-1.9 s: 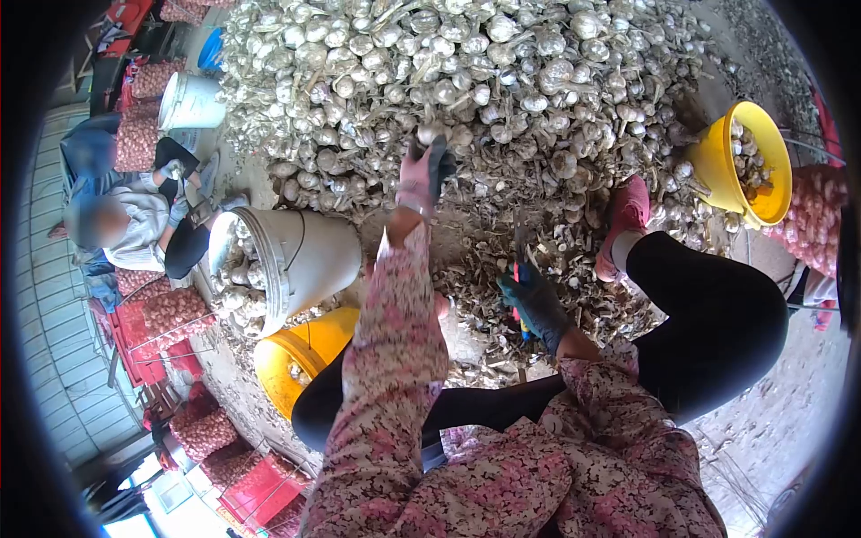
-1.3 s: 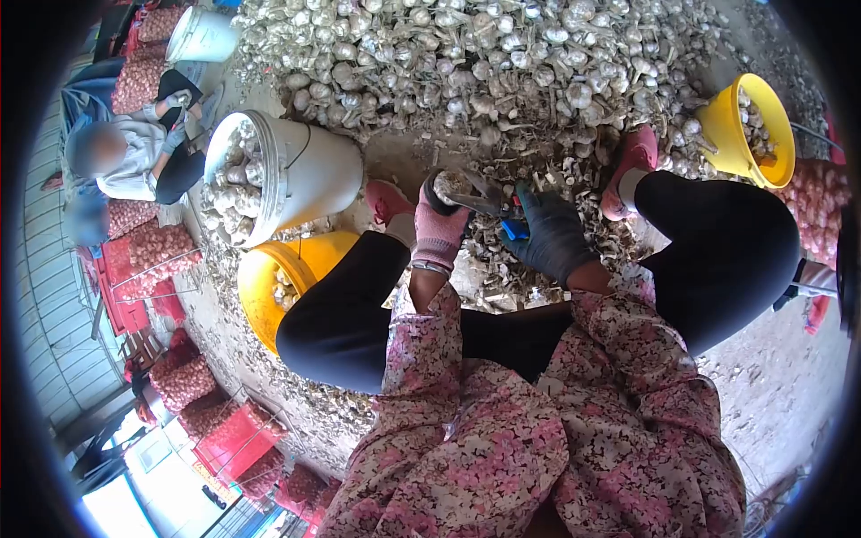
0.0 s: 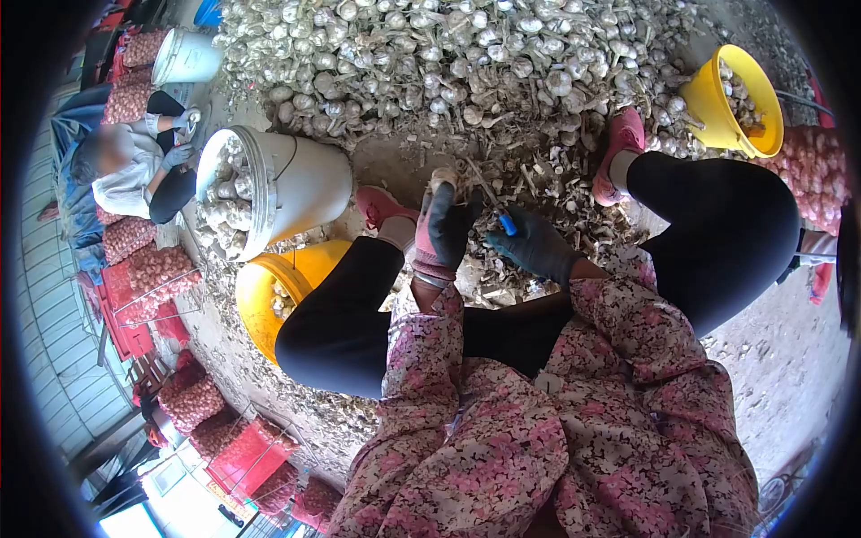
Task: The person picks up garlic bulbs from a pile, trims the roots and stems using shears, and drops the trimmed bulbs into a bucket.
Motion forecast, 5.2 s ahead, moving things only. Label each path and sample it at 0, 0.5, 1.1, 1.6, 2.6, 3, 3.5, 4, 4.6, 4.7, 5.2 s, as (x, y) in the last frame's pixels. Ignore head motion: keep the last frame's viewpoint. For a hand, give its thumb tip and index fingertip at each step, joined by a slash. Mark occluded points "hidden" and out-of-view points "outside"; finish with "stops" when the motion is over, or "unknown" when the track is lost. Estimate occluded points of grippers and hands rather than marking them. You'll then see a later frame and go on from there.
shears with red and blue handles: (500, 213) (531, 175) (540, 194) (533, 191) (500, 205) (506, 224) (498, 224) (525, 188) (524, 186) (527, 178) (533, 169)
garlic bulb: (445, 183) (475, 194) (351, 193) hidden hidden hidden hidden hidden hidden hidden hidden
garlic bulb: hidden hidden hidden hidden (451, 186) (454, 207) (430, 189) (466, 194) (311, 189) (232, 198) hidden
left hand: (444, 192)/(452, 176) (481, 206)/(481, 190) (331, 193)/(360, 177) (394, 159)/(398, 153) (463, 196)/(446, 175) (467, 216)/(450, 198) (414, 187)/(432, 179) (455, 201)/(466, 185) (285, 201)/(302, 182) (224, 209)/(243, 177) (465, 115)/(452, 105)
right hand: (492, 242)/(500, 218) (498, 191)/(501, 192) (532, 184)/(529, 194) (520, 185)/(518, 196) (509, 223)/(521, 186) (516, 234)/(524, 219) (493, 241)/(507, 218) (502, 202)/(501, 210) (509, 206)/(517, 208) (509, 196)/(514, 203) (513, 177)/(515, 187)

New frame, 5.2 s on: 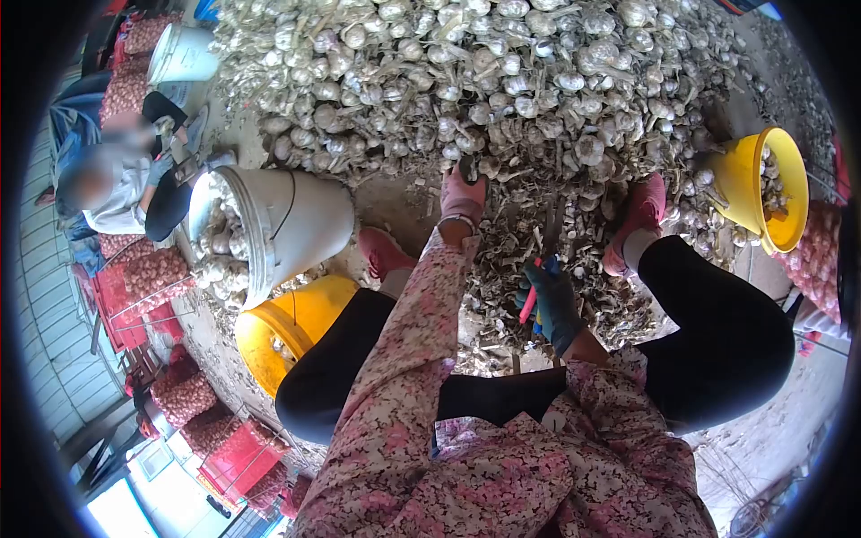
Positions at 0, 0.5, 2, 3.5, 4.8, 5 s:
shears with red and blue handles: (549, 258) (532, 251) (516, 301) (507, 273) (499, 308) (508, 307)
garlic bulb: (467, 167) (465, 180) (462, 282) hidden hidden hidden
garlic bulb: hidden hidden hidden (471, 235) (457, 275) (464, 274)
left hand: (482, 176)/(468, 159) (476, 192)/(468, 179) (461, 287)/(485, 275) (458, 218)/(487, 224) (472, 287)/(452, 259) (473, 287)/(457, 261)
right hand: (527, 266)/(527, 274) (520, 272)/(540, 249) (504, 324)/(514, 313) (508, 284)/(530, 253) (503, 330)/(524, 283) (515, 326)/(527, 297)

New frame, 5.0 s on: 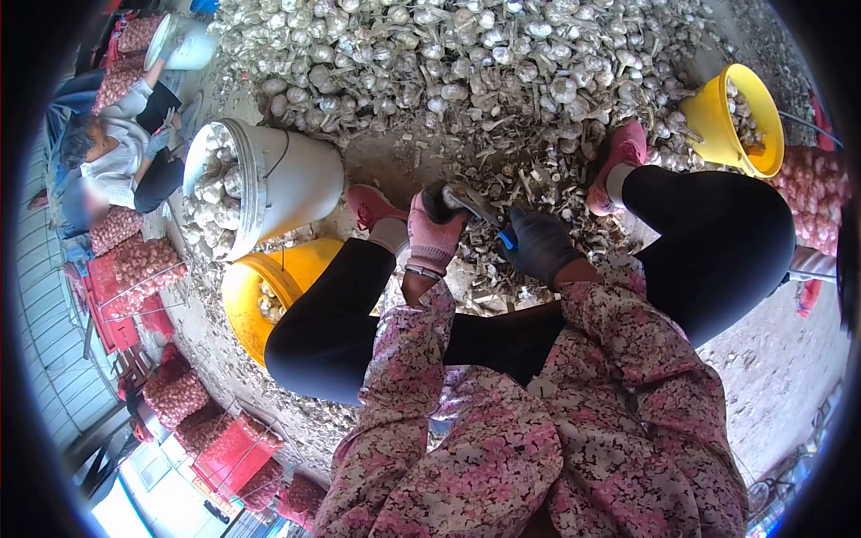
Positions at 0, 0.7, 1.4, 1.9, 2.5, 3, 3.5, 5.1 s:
shears with red and blue handles: (498, 227) (498, 215) (510, 184) (503, 173) (495, 218) (505, 222) (494, 224) (513, 189)
garlic bulb: (452, 196) (342, 173) hidden hidden hidden hidden hidden hidden
garlic bulb: hidden hidden (439, 91) (429, 128) (456, 181) (459, 199) (426, 176) hidden
left hand: (462, 209)/(445, 184) (359, 186)/(355, 167) (456, 89)/(447, 92) (438, 136)/(437, 126) (472, 200)/(435, 169) (475, 210)/(445, 191) (424, 186)/(430, 175) (415, 103)/(417, 107)
right hand: (507, 246)/(516, 217) (488, 234)/(502, 228) (493, 191)/(497, 196) (499, 190)/(517, 160) (497, 240)/(513, 199) (514, 230)/(522, 219) (486, 242)/(500, 224) (498, 188)/(499, 200)

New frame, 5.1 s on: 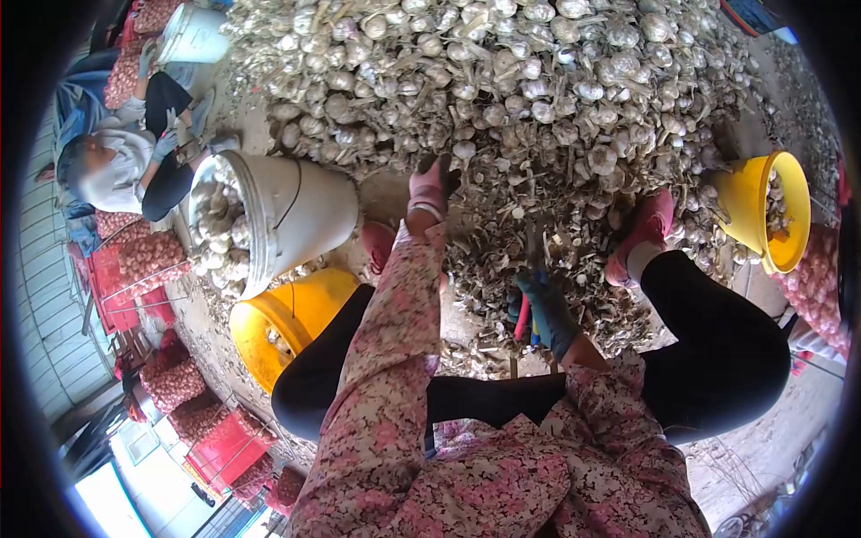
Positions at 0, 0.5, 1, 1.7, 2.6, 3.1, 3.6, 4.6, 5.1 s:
shears with red and blue handles: (534, 276) (540, 256) (524, 301) (533, 300) (523, 296) (536, 265) (543, 255) (519, 308) (524, 309)
garlic bulb: (436, 151) (457, 160) (477, 265) (478, 270) (282, 253) hidden hidden hidden hidden
garlic bulb: hidden hidden hidden hidden hidden hidden (460, 139) (476, 279) (450, 277)
left hand: (441, 154)/(442, 154) (462, 172)/(450, 154) (491, 279)/(472, 247) (486, 288)/(475, 260) (261, 259)/(282, 238) (429, 182)/(432, 169) (456, 144)/(445, 148) (486, 291)/(469, 265) (436, 274)/(451, 275)
right hand: (519, 276)/(518, 283) (521, 269)/(535, 255) (528, 319)/(547, 274) (526, 317)/(540, 302) (505, 308)/(512, 310) (528, 272)/(524, 275) (525, 264)/(524, 259) (526, 323)/(537, 296) (513, 329)/(530, 310)

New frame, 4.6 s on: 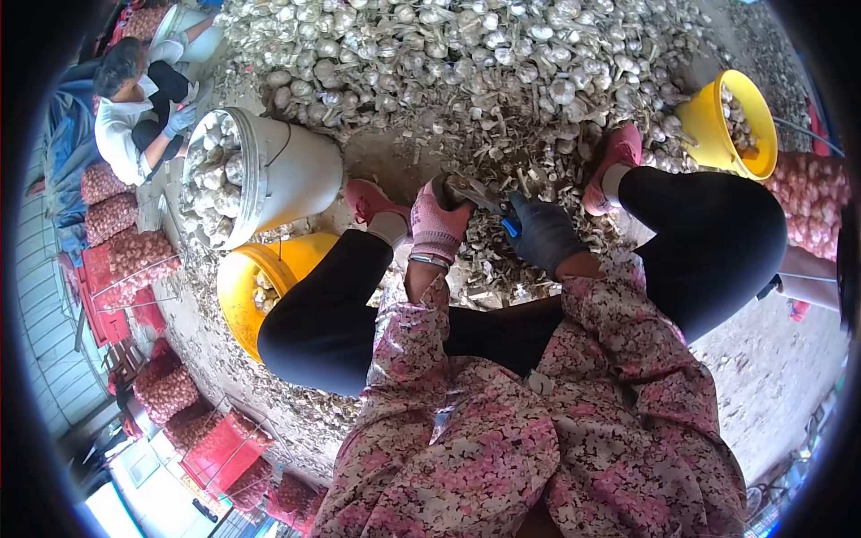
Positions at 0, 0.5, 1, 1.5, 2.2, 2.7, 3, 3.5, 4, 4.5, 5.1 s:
shears with red and blue handles: (500, 213) (506, 214) (514, 203) (513, 194) (516, 168) (506, 163) (495, 189) (507, 217) (500, 213) (501, 215) (518, 180)
garlic bulb: (456, 188) (430, 172) (446, 182) (232, 157) hidden hidden hidden hidden hidden hidden hidden
garlic bulb: hidden hidden hidden hidden (412, 72) (435, 115) (450, 168) (460, 201) (433, 185) (454, 190) (476, 195)
left hand: (467, 200)/(448, 176) (417, 171)/(430, 169) (437, 180)/(463, 182) (224, 163)/(234, 149) (422, 66)/(407, 73) (445, 119)/(441, 117) (464, 178)/(443, 155) (470, 213)/(447, 192) (414, 181)/(444, 173) (437, 184)/(471, 186) (469, 210)/(458, 186)
right hand: (510, 226)/(517, 200) (498, 233)/(513, 218) (502, 219)/(510, 220) (500, 207)/(501, 217) (501, 169)/(502, 177) (500, 174)/(517, 146) (506, 208)/(517, 159) (517, 229)/(522, 212) (489, 234)/(509, 203) (491, 236)/(503, 219) (502, 200)/(507, 199)

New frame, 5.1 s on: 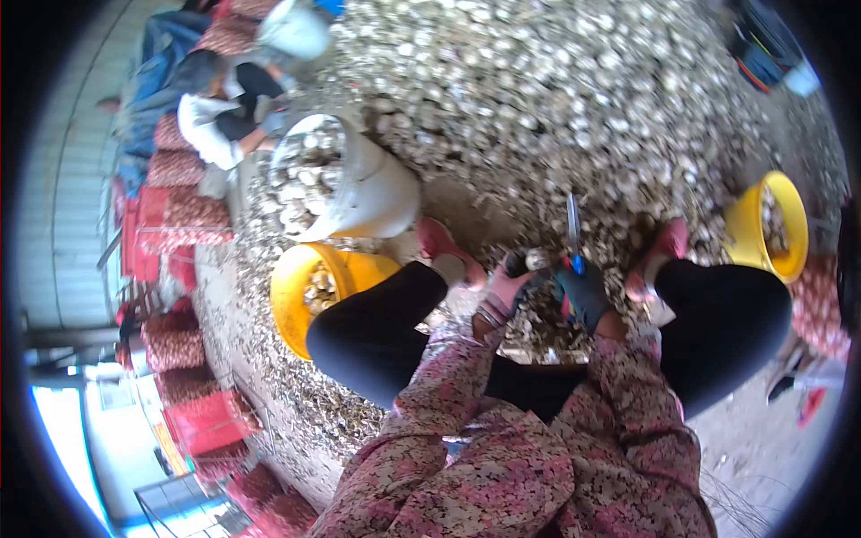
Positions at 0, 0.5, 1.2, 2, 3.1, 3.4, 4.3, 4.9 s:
shears with red and blue handles: (574, 253) (569, 247) (572, 237) (547, 270) (547, 288) (561, 278) (574, 257) (568, 244)
garlic bulb: hidden hidden (511, 122) (517, 238) (506, 242) (517, 249) (321, 138) hidden
left hand: (528, 269)/(524, 247) (353, 164)/(369, 150) (522, 126)/(514, 125) (528, 249)/(514, 226) (497, 245)/(523, 245) (509, 248)/(532, 248) (309, 152)/(333, 137) (473, 112)/(463, 120)
right hand: (558, 267)/(562, 268) (558, 252)/(553, 260) (558, 240)/(559, 246) (546, 286)/(567, 253) (536, 301)/(548, 287) (545, 290)/(553, 289) (558, 260)/(557, 267) (552, 248)/(555, 252)

